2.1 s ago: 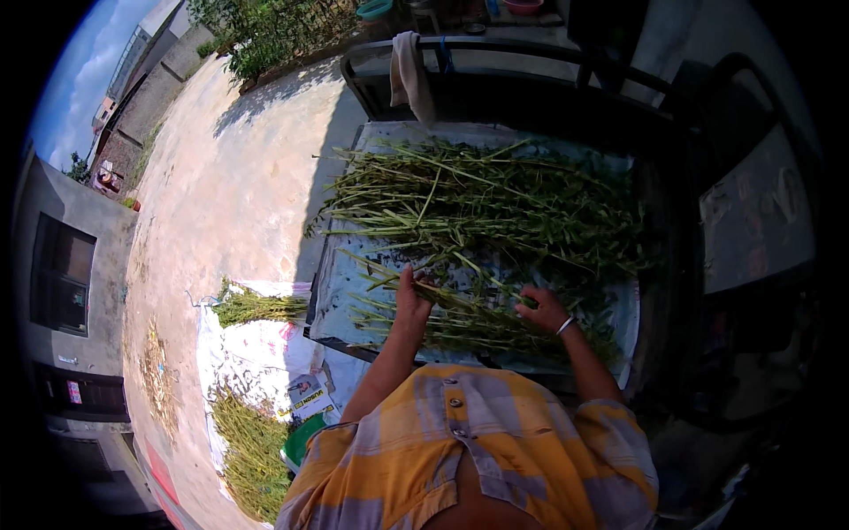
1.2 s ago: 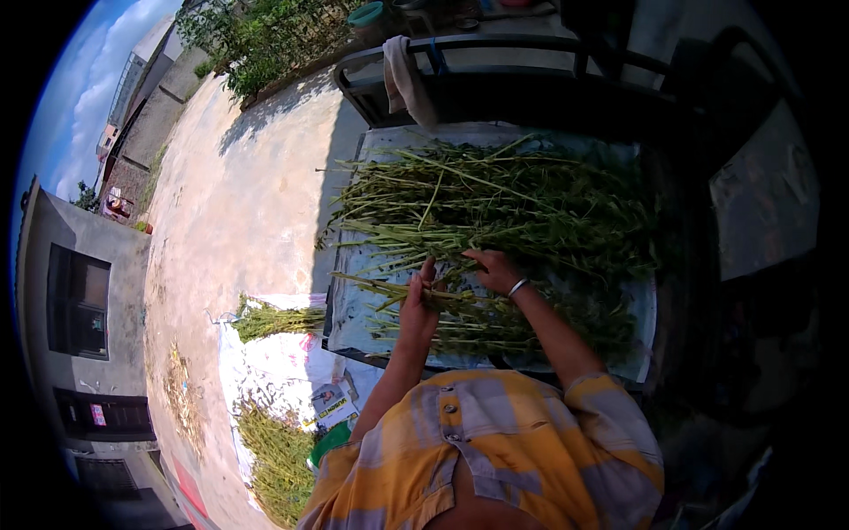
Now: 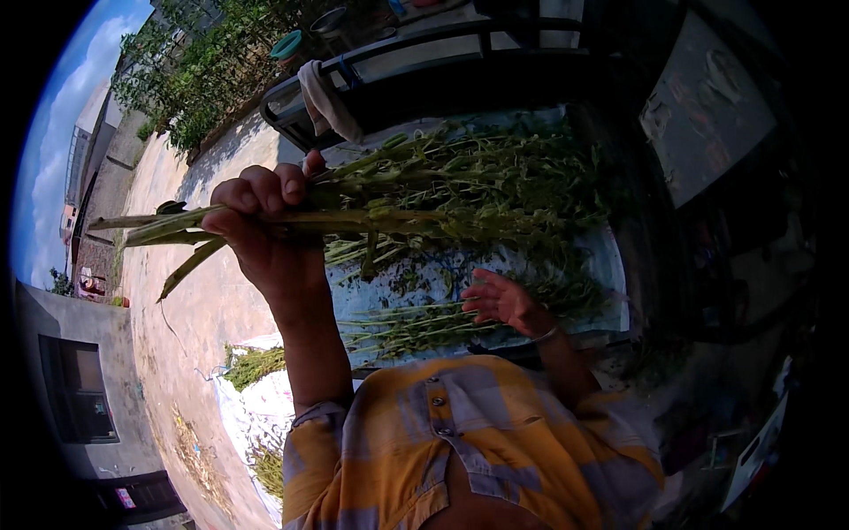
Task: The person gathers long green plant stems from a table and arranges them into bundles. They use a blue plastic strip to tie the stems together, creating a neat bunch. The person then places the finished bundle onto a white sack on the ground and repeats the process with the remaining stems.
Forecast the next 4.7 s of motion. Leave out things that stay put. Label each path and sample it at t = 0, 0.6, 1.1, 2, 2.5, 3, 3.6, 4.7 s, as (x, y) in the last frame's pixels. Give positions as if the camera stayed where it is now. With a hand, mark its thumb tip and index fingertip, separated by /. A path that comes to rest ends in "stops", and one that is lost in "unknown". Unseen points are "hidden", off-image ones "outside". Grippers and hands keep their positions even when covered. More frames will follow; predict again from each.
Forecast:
small bunch of green stems: (385, 223) (470, 316) (449, 317) (441, 312) hidden hidden hidden hidden
thick bunch of leafy green stems: hidden hidden (414, 232) (414, 232) (419, 225) (414, 178) (394, 192) (451, 169)
left hand: (202, 230)/(250, 211) (360, 326)/(372, 328) (376, 321)/(386, 321) (447, 339)/(437, 310) (429, 308)/(410, 291) (374, 229)/(362, 217) (397, 198)/(381, 182) (327, 213)/(324, 192)
right hand: (519, 307)/(475, 274) (543, 300)/(524, 288) (503, 332)/(509, 315) (474, 311)/(474, 283) (445, 236)/(431, 210) (449, 197)/(439, 174) (417, 220)/(420, 164) (584, 162)/(549, 140)

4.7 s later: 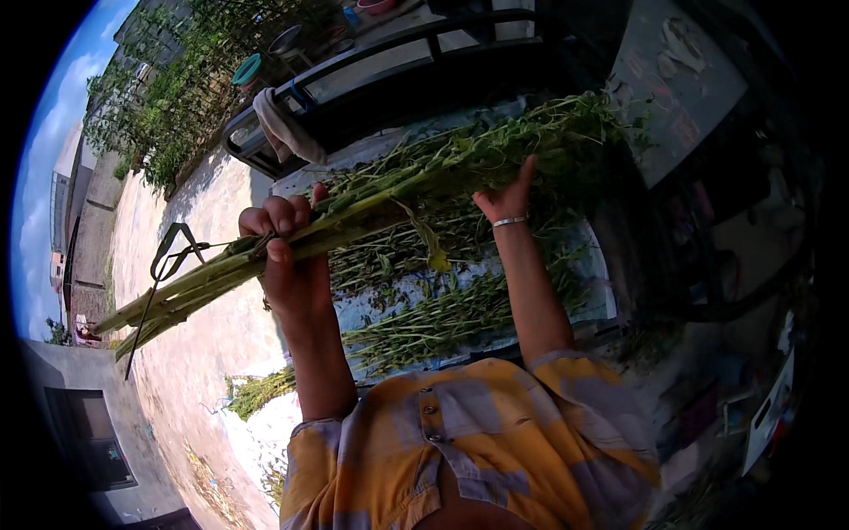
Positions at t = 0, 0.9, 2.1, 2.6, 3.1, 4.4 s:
thick bunch of leafy green stems: (391, 196) (438, 326) (409, 332) hidden hidden hidden
bunch of leafy green stems: hidden hidden (400, 265) (392, 263) (380, 285) (382, 311)
left hand: (258, 274)/(261, 247) (368, 342)/(380, 337) (427, 352)/(407, 322) (389, 317)/(375, 310) (333, 290)/(342, 278) (338, 317)/(348, 311)
right hand: (541, 160)/(503, 142) (491, 304)/(503, 315) (427, 277)/(422, 258) (423, 262)/(411, 254) (424, 284)/(409, 269) (396, 268)/(392, 257)

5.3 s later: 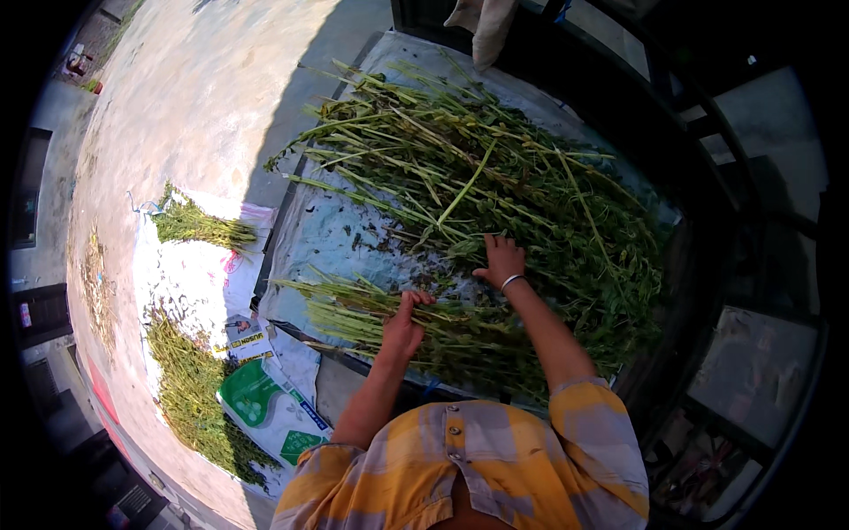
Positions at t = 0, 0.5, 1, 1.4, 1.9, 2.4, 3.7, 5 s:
bunch of leafy green stems: (451, 318) (455, 329) (521, 350) (526, 366) (533, 386) (545, 383) (572, 393) (618, 443)
left hand: (404, 292)/(415, 302) (413, 300)/(424, 297) (534, 380)/(542, 319) (528, 384)/(537, 333) (543, 391)/(544, 373) (532, 380)/(541, 362) (574, 391)/(579, 372) outside
right hand: (482, 266)/(493, 241) (507, 265)/(508, 248) (538, 344)/(541, 325) (552, 368)/(562, 353) (599, 408)/(606, 404) (632, 387)/(635, 374) (570, 413)/(574, 406) (640, 392)/(632, 347)

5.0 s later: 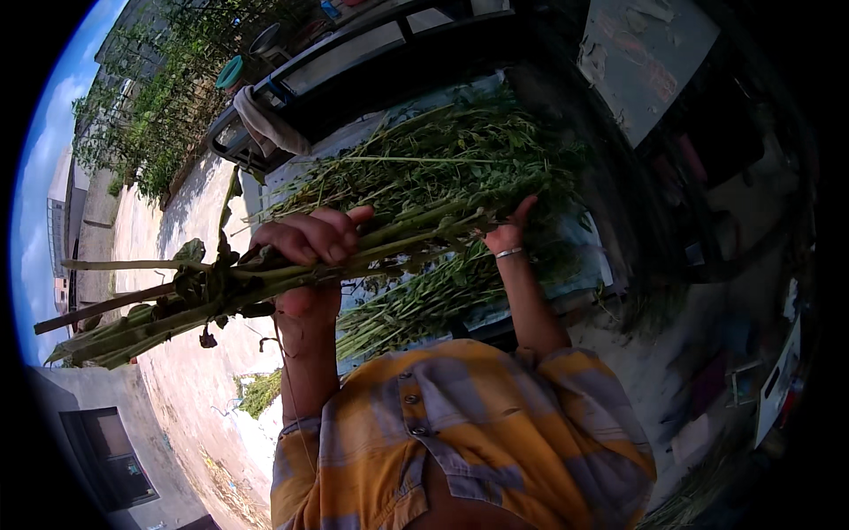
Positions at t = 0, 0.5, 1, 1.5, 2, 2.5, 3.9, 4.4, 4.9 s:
bunch of leafy green stems: (385, 241) (403, 287) (426, 303) (414, 305) hidden hidden hidden hidden hidden
single long green stem: (438, 160) (438, 160) (438, 160) (438, 160) (438, 160) (427, 168) (511, 75) (428, 247) (406, 285)
left hand: (292, 318)/(300, 261) (281, 331)/(297, 321) (348, 332)/(364, 332) (384, 335)/(348, 328) (403, 326)/(400, 305) (404, 320)/(401, 300) (405, 326)/(388, 302) (326, 295)/(325, 280) (356, 321)/(362, 311)
right hand: (532, 198)/(487, 182) (529, 221)/(509, 214) (490, 291)/(502, 285) (445, 296)/(420, 282) (426, 234)/(420, 210) (436, 169)/(434, 162) (460, 12)/outside (402, 259)/(396, 252) (397, 296)/(397, 277)

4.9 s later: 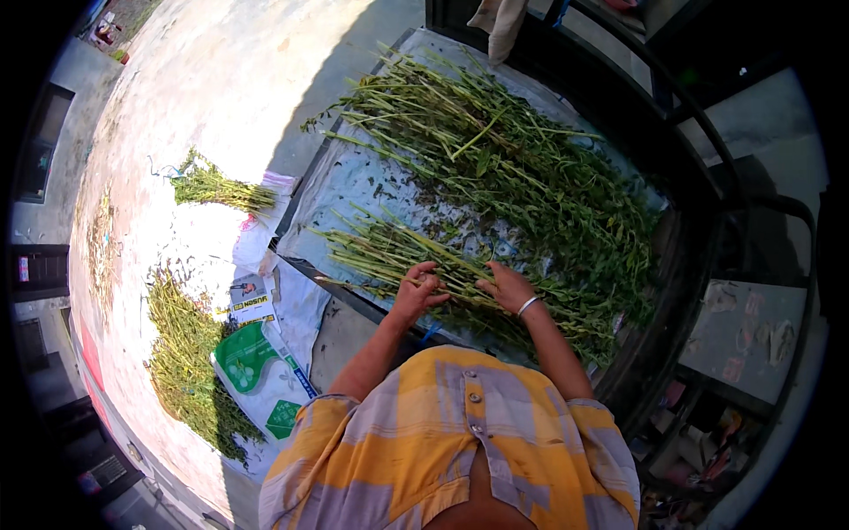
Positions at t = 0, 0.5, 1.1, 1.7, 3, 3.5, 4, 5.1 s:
single long green stem: (484, 278) (467, 283) hidden hidden hidden hidden hidden hidden
bunch of green stems with pods: hidden hidden (479, 199) (466, 191) (599, 136) (639, 193) (729, 304) (474, 275)
left hand: (431, 276)/(435, 265) (384, 238)/(391, 254) (443, 305)/(445, 266) (444, 305)/(446, 267) (621, 41)/(600, 4) (667, 20)/(642, 43) unknown
right hand: (476, 286)/(487, 267) (466, 301)/(474, 278) (484, 227)/(489, 206) (469, 199)/(471, 182) (588, 187)/(586, 186) (622, 263)/(615, 256) (688, 291)/(671, 269) (516, 293)/(538, 271)

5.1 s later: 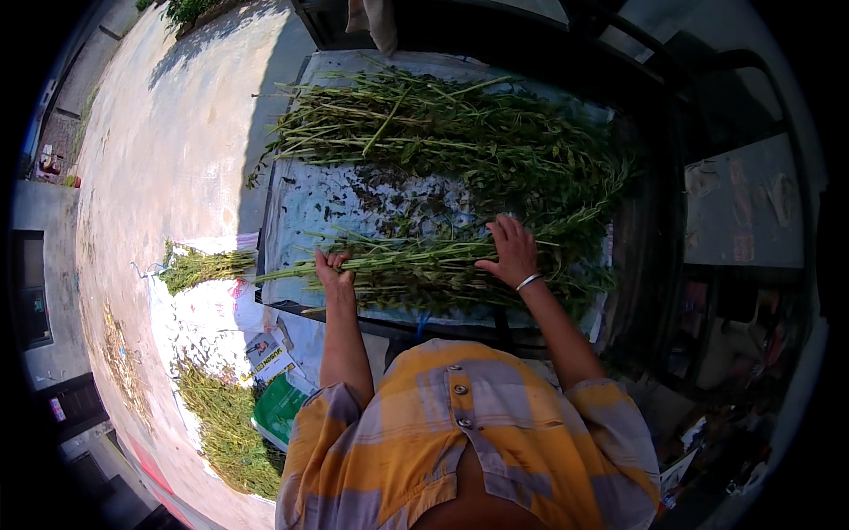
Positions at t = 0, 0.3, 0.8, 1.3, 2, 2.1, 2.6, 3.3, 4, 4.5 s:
blue plastic strip: hidden hidden hidden hidden hidden hidden (456, 222) (446, 215) (433, 222) (456, 230)
left hand: (314, 251)/(325, 261) (327, 250)/(341, 258) (352, 248)/(336, 258) (430, 293)/(433, 251) (420, 277)/(431, 253) (422, 282)/(431, 253) (434, 297)/(433, 251) (434, 290)/(433, 247) (434, 280)/(430, 232) (444, 247)/(447, 232)
right hand: (484, 257)/(497, 227) (483, 281)/(498, 263) (472, 282)/(478, 249) (475, 277)/(478, 249) (481, 247)/(486, 237) (473, 227)/(480, 220) (454, 208)/(458, 214) (444, 217)/(442, 223) (435, 220)/(433, 225) (453, 224)/(449, 237)

